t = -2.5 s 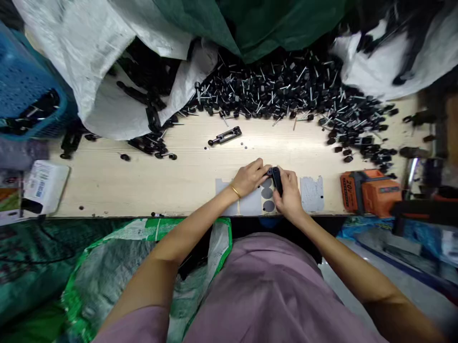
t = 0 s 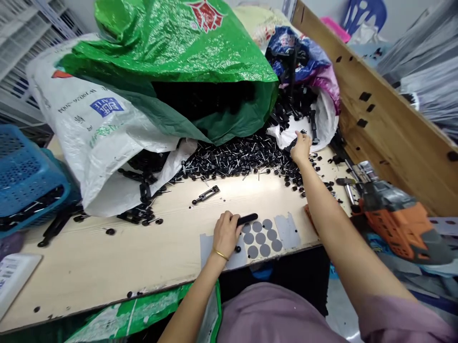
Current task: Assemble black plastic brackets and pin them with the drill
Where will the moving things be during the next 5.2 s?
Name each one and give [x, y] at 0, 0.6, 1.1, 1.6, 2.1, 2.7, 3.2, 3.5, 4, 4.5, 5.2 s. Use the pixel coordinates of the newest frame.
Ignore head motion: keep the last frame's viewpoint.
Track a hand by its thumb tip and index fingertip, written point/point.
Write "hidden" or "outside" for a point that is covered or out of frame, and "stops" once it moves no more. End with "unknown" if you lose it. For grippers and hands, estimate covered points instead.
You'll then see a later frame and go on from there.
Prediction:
black plastic channel bar: [245, 220] [237, 210] [244, 213] [242, 233] [249, 242] [253, 246] [258, 257] [259, 261] [261, 264] [260, 259] [240, 232]
short black ball-end link: [236, 247] [245, 239] [249, 244] [257, 258] [261, 272] [267, 292] [269, 307] [271, 313] [269, 321] [271, 313] hidden
black forked plastic arm: [293, 143] [266, 199] [257, 208] [261, 209] [263, 208] [270, 216] [268, 222] [269, 224] [275, 226] [281, 225] [277, 227]
left hand: [240, 224]/[240, 219] [240, 219]/[234, 216] [245, 219]/[245, 207] [251, 230]/[247, 225] [257, 245]/[253, 234] [259, 251]/[257, 239] [262, 267]/[257, 246] [263, 272]/[258, 250] [258, 277]/[259, 262] [257, 270]/[260, 255] [246, 229]/[254, 224]
right hand: [296, 148]/[295, 136] [263, 193]/[259, 188] [263, 219]/[266, 215] [257, 220]/[262, 222] [256, 215]/[258, 217] [265, 221]/[261, 230] [265, 225]/[265, 237] [265, 228]/[263, 243] [270, 235]/[268, 248] [274, 231]/[270, 245] [269, 248]/[273, 255]

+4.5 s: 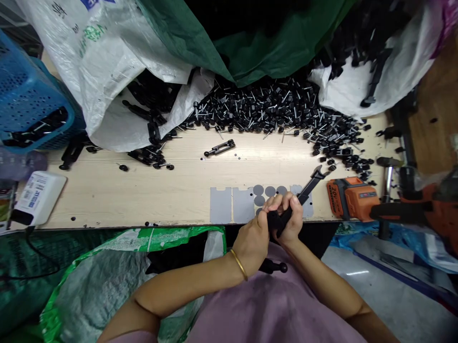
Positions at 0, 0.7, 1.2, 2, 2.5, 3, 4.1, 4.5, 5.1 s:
black plastic channel bar: [272, 222] [252, 192] [251, 193] [250, 192] [250, 192] [250, 192] [251, 195] [251, 193] [245, 206]
short black ball-end link: [273, 267] hidden hidden [238, 208] [238, 208] [238, 208] [240, 213] [235, 205] hidden
black forked plastic arm: [303, 193] [293, 195] [294, 192] [283, 196] [283, 196] hidden [291, 194] [293, 197] [297, 204]
short black ball-end link: [220, 148] [220, 148] [220, 148] [223, 149] [197, 151] stops
black-headed metal pin: hidden hidden hidden [276, 133] [278, 155] hidden hidden hidden hidden
black-headed metal pin: hidden hidden hidden hidden [239, 130] [228, 151] hidden hidden hidden
left hand: [264, 230]/[270, 218] [258, 191]/[267, 187] [266, 199]/[268, 187] [224, 155]/[224, 144] [237, 138]/[239, 129] [230, 156]/[227, 144] [238, 201]/[233, 189] [241, 200]/[226, 179] [257, 209]/[271, 191]
right hand: [293, 198]/[285, 211] [280, 213]/[282, 220] [272, 201]/[271, 187] [277, 138]/[273, 130] [275, 155]/[275, 154] unknown

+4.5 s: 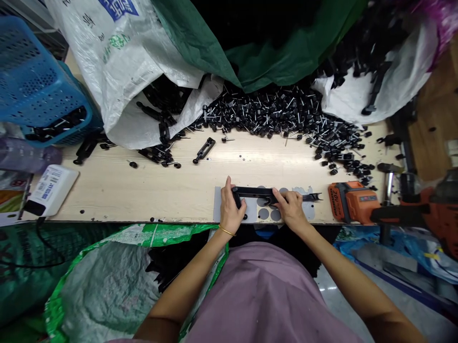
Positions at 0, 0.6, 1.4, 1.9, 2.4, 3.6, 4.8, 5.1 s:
black plastic channel bar: [254, 192] [248, 205] [252, 251] [280, 269] [268, 193] [259, 153] stops
black forked plastic arm: [295, 198] [299, 204] [279, 254] [316, 264] [290, 190] [267, 148] stops
black plastic channel bar: hidden hidden hidden hidden hidden hidden [277, 170] [285, 202]
short black ball-end link: [165, 132] [165, 132] [165, 132] [165, 132] [165, 132] [165, 132] [241, 193] [250, 193]
left hand: [244, 199]/[231, 177] [260, 207]/[274, 191] [270, 296]/[269, 241] [302, 315]/[296, 248] [283, 206]/[279, 174] [232, 181]/[218, 160] [244, 193]/[241, 182] [254, 191]/[250, 179]
right hand: [279, 202]/[274, 189] [277, 213]/[277, 199] [263, 278]/[279, 272] unknown

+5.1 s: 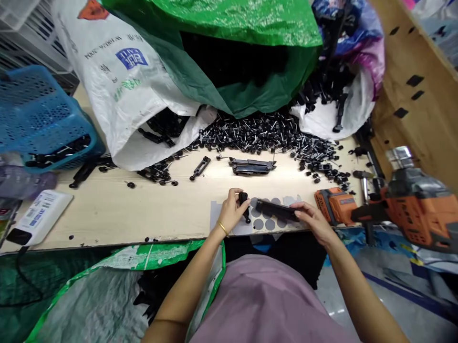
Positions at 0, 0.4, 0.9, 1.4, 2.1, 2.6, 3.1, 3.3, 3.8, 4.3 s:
black plastic channel bar: [277, 211] [286, 212] [285, 205] [285, 196] [269, 204] [268, 200] stops
short black ball-end link: [245, 205] [251, 205] [252, 206] [250, 203] [254, 202] [256, 199] [257, 196] [257, 196] [257, 195] [258, 193]
left hand: [248, 201]/[244, 191] [254, 208]/[252, 194] [255, 208]/[254, 199] [252, 206]/[252, 196] [257, 205]/[256, 195] [261, 199]/[261, 191] [259, 199]/[258, 190] [260, 200]/[258, 190] [258, 198]/[257, 190] [262, 195]/[265, 188]
right hand: [297, 211]/[293, 207] [291, 196]/[290, 185] [286, 198]/[292, 182] [297, 203]/[296, 205] [269, 209]/[267, 197] [269, 207]/[264, 190] [270, 206]/[265, 187] [271, 207]/[265, 188] stops

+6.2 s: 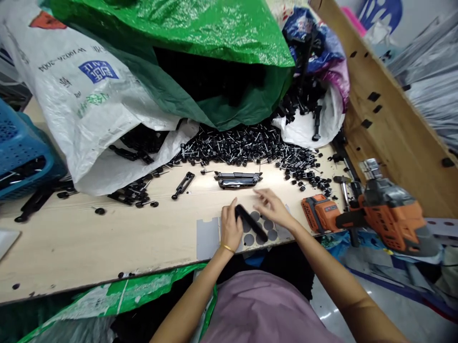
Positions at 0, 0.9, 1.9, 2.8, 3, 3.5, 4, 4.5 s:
black plastic channel bar: [251, 223] [225, 218] [228, 219] [253, 243] [254, 242] [255, 247] [256, 241] [233, 223]
short black ball-end link: hidden [208, 229] [210, 221] [260, 290] [263, 287] [263, 290] [251, 276] hidden
black forked plastic arm: [317, 123] [304, 134] [287, 214] [271, 210] [269, 209] [271, 213] [274, 214] [269, 210]
left hand: [237, 216]/[237, 199] [205, 222]/[196, 206] [245, 238]/[248, 223] [257, 249]/[258, 235] [258, 251]/[259, 237] [254, 254]/[255, 240] [251, 243]/[254, 232] [244, 226]/[247, 213]
right hand: [258, 205]/[253, 190] [323, 149]/[314, 143] [280, 219]/[278, 225] [264, 217]/[261, 223] [261, 218]/[258, 228] [263, 218]/[256, 232] [268, 217]/[260, 224] [250, 228]/[247, 212]

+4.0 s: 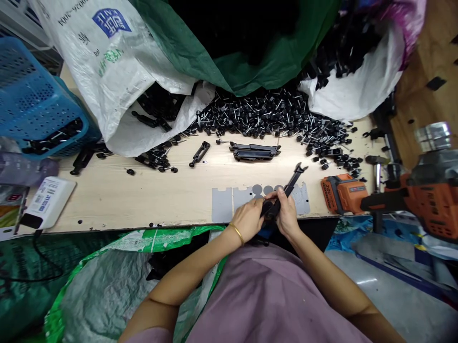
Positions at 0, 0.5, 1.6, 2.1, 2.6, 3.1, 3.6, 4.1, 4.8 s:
black plastic channel bar: [266, 212] [245, 194] [250, 189] [250, 189] [250, 191] [252, 190] [252, 191] [244, 199] [265, 281]
short black ball-end link: [259, 241] hidden [239, 204] [239, 204] [240, 205] [242, 206] [239, 205] hidden hidden
black forked plastic arm: [288, 188] [283, 185] [286, 189] [286, 189] [288, 189] [289, 188] [289, 191] [292, 200] [292, 282]
black-headed metal pin: hidden hidden [299, 156] [274, 186] hidden hidden hidden hidden hidden
black-headed metal pin: hidden hidden [221, 142] [218, 175] hidden hidden hidden hidden hidden
left hand: [262, 214]/[265, 204] [256, 198]/[260, 185] [222, 147]/[222, 139] [219, 177]/[222, 171] [231, 193]/[237, 188] [239, 195]/[236, 181] [242, 201]/[230, 176] [251, 220]/[261, 198] [276, 303]/[264, 276]
right hand: [282, 190]/[272, 196] [262, 200]/[260, 184] [301, 160]/[299, 153] [280, 190]/[272, 186] [270, 190]/[271, 189] [273, 198]/[268, 185] [276, 197]/[267, 187] [269, 206]/[265, 190] [289, 304]/[302, 291]

